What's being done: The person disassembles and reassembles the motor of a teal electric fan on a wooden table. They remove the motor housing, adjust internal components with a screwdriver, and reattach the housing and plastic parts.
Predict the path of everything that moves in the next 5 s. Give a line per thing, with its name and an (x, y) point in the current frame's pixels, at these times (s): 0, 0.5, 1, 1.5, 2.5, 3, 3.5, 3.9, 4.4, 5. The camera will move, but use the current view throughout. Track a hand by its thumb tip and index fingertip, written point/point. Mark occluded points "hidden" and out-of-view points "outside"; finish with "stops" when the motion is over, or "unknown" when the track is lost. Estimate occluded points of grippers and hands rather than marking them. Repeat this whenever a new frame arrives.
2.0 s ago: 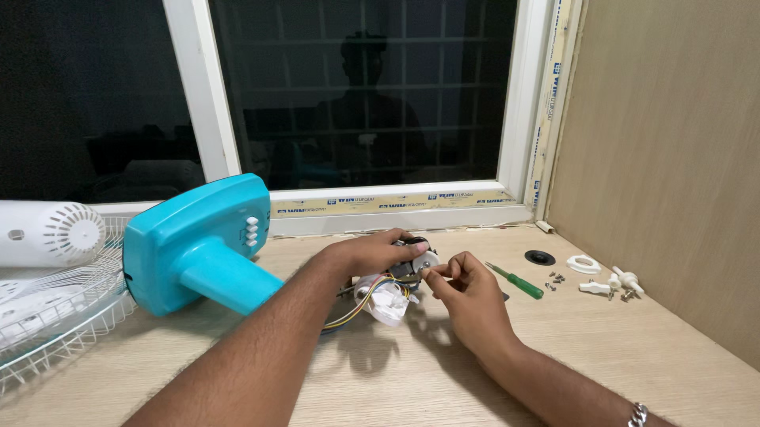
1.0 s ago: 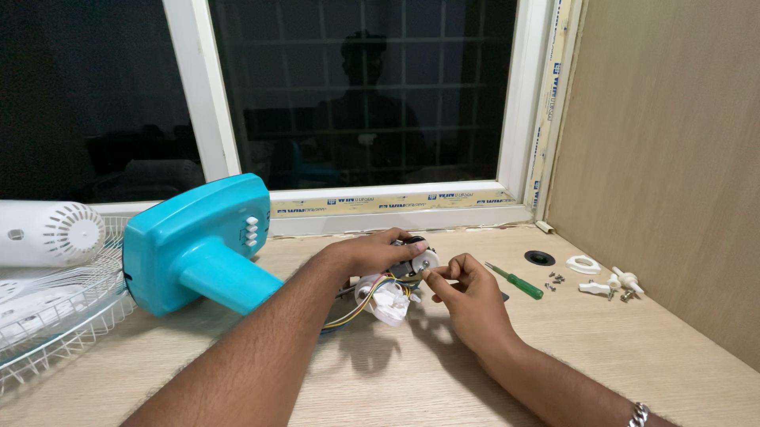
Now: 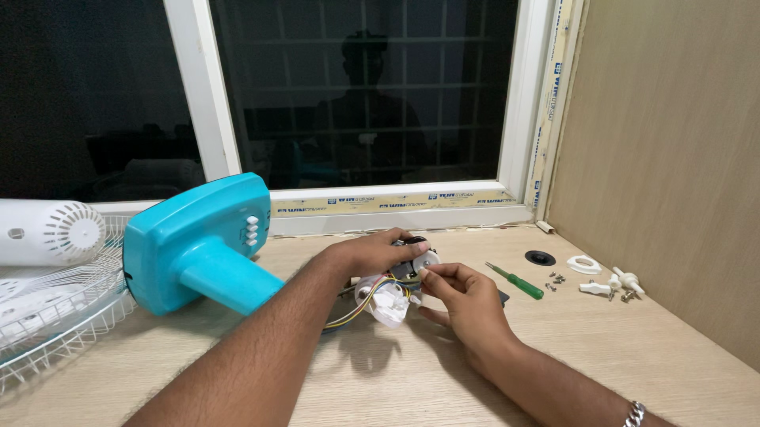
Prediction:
green screwdriver: (517, 281) (517, 281) (517, 281) (517, 281) (501, 230) (463, 247) (441, 283) (435, 288) (435, 286) (432, 291)
left hand: (425, 245)/(407, 240) (417, 262)/(414, 232) (417, 288)/(425, 268) (423, 287)/(425, 273) (420, 272)/(415, 262) stops
right hand: (427, 274)/(422, 277) (425, 269)/(438, 261) (431, 276)/(431, 269) (445, 272)/(445, 272) (500, 227)/(502, 232) (461, 246)/(470, 234) (434, 295)/(450, 277) (431, 297)/(443, 280) (430, 296)/(443, 277) (431, 300)/(436, 281)

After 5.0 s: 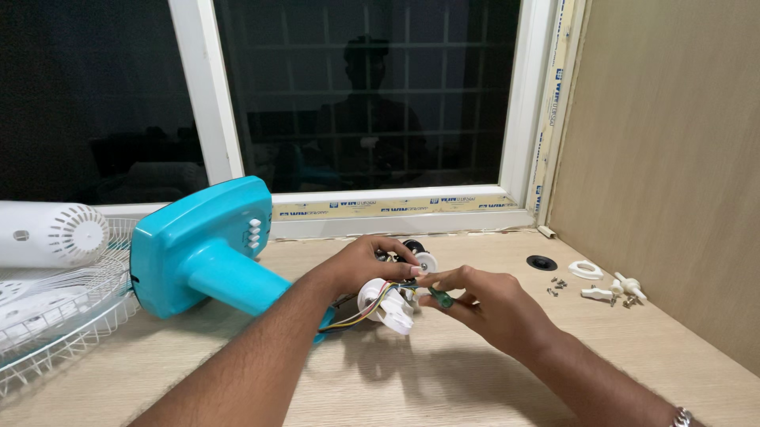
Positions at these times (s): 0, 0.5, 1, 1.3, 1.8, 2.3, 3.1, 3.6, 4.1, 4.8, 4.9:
green screwdriver: (436, 295) (433, 276) hidden hidden hidden hidden hidden hidden hidden (452, 279) (454, 278)
left hand: (419, 276)/(415, 268) (420, 268)/(416, 264) (417, 268)/(405, 257) (420, 262)/(401, 255) (414, 258)/(396, 230) (418, 258)/(411, 236) (418, 260)/(412, 239) (418, 261)/(411, 240) (417, 263)/(407, 239) (407, 270)/(401, 237) (403, 266)/(398, 236)
right hand: (435, 304)/(439, 285) (446, 290)/(427, 253) (427, 303)/(410, 281) (442, 293)/(423, 264) (433, 298)/(416, 271) (432, 302)/(410, 283) (440, 299)/(420, 267) (434, 305)/(406, 277) (435, 296)/(425, 288) (441, 292)/(460, 272) (446, 288)/(451, 261)

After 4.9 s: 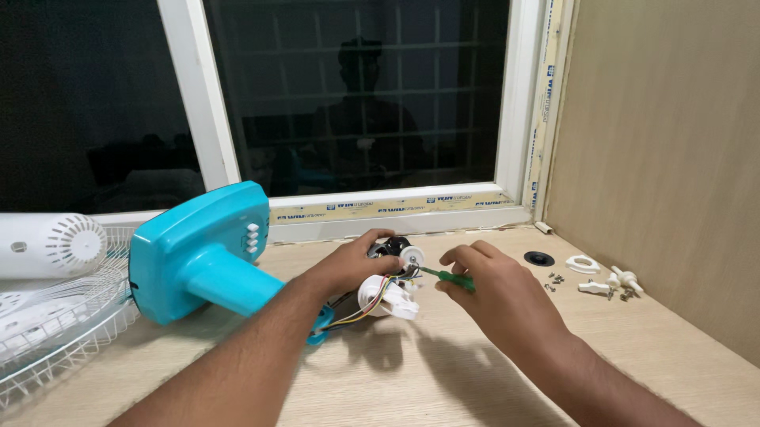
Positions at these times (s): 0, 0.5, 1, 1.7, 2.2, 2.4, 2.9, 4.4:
metal fan motor with gearbox: (386, 257) (391, 264) (392, 263) (386, 256) (390, 260) (392, 270) (393, 283) (392, 278)
green screwdriver: (448, 276) (433, 293) (432, 290) (425, 278) (467, 266) (514, 260) (518, 286) (516, 298)
left hand: (399, 266)/(393, 236) (404, 281)/(394, 250) (408, 276)/(393, 249) (404, 270)/(388, 246) (403, 279)/(393, 245) (405, 293)/(406, 254) (392, 311)/(418, 270) (399, 338)/(373, 245)
right hand: (441, 286)/(445, 260) (445, 304)/(451, 315) (437, 298)/(444, 314) (433, 283)/(418, 294) (478, 271)/(465, 281) (522, 267)/(523, 267) (509, 297)/(526, 288) (418, 294)/(420, 299)

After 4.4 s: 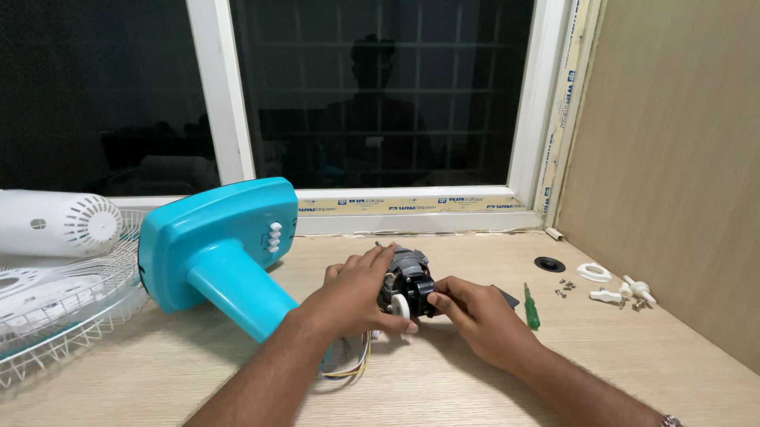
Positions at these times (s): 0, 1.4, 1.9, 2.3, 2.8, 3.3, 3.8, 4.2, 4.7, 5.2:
metal fan motor with gearbox: (405, 280) (402, 280) (405, 279) (405, 278) (408, 274) (405, 276) (415, 280) stops
black plastic gearbox cover: (506, 298) (506, 298) (506, 298) (506, 298) (506, 298) (504, 295) (471, 288) (453, 270) (433, 285) (451, 335)
left hand: (409, 341)/(387, 246) (418, 339)/(381, 252) (420, 327)/(384, 250) (412, 301)/(388, 243) (430, 309)/(406, 264) (386, 304)/(368, 249) (395, 304)/(391, 263) (401, 311)/(406, 235) (437, 282)/(435, 265) (460, 339)/(457, 314)
right hand: (431, 298)/(431, 303) (432, 297)/(432, 295) (434, 297)/(433, 297) (434, 296)/(428, 293) (490, 283)/(502, 266) (490, 304)/(498, 286) (469, 292)/(469, 283) (470, 268)/(459, 269) (451, 276)/(445, 282) (620, 263)/(619, 255)

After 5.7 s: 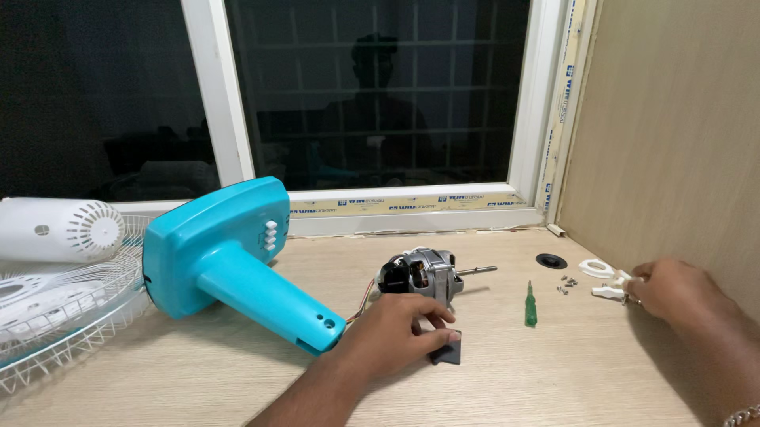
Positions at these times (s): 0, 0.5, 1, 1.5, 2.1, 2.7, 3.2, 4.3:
white plastic gear shaft: (629, 280) (611, 249) (451, 284) (439, 272) (441, 284) (435, 293) (444, 293) (479, 256)
left hand: (454, 339)/(447, 324) (446, 315)/(446, 312) (433, 282)/(437, 271) (416, 270)/(421, 264) (439, 303)/(437, 268) (441, 307)/(433, 284) (451, 314)/(443, 288) (464, 339)/(433, 325)
right hand: (630, 288)/(637, 283) (613, 260)/(618, 250) (471, 296)/(461, 280) (468, 282)/(457, 272) (465, 290)/(453, 276) (460, 297)/(448, 288) (467, 277)/(446, 276) (474, 284)/(479, 253)

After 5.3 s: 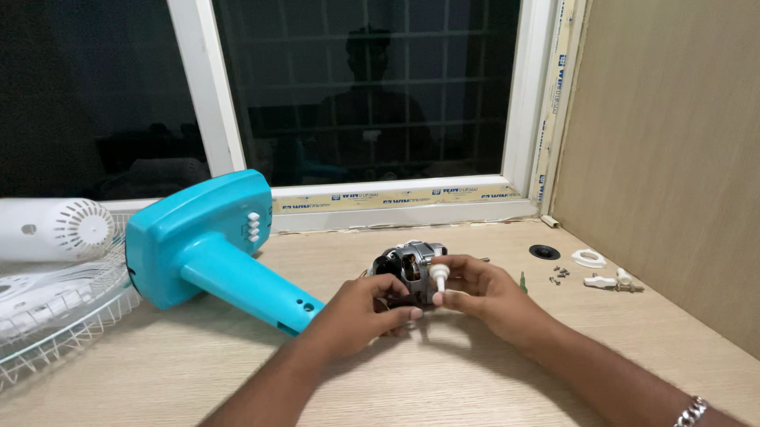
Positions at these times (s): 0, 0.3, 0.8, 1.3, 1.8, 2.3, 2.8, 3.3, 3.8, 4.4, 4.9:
black plastic gearbox cover: (398, 311) (391, 277) (390, 263) (409, 276) (420, 277) (411, 293) (412, 300) (408, 299) (404, 295) (403, 288) (396, 279)
white plastic gear shaft: (439, 274) (440, 256) (427, 239) (420, 256) (417, 265) (406, 277) (402, 287) (401, 287) (400, 285) (407, 287) (398, 282)
left hand: (417, 316)/(408, 310) (399, 285)/(403, 272) (386, 264)/(376, 234) (402, 278)/(406, 264) (407, 282)/(407, 280) (376, 287)/(372, 253) (379, 290)/(381, 264) (385, 285)/(387, 273) (400, 299)/(389, 267) (399, 297)/(389, 266) (395, 293)/(388, 258)
right hand: (439, 298)/(434, 265) (438, 277)/(435, 248) (436, 249)/(430, 231) (432, 266)/(421, 254) (428, 282)/(419, 260) (422, 292)/(408, 273) (420, 298)/(408, 282) (420, 293)/(405, 279) (419, 285)/(421, 277) (418, 294)/(405, 267) (445, 270)/(446, 260)

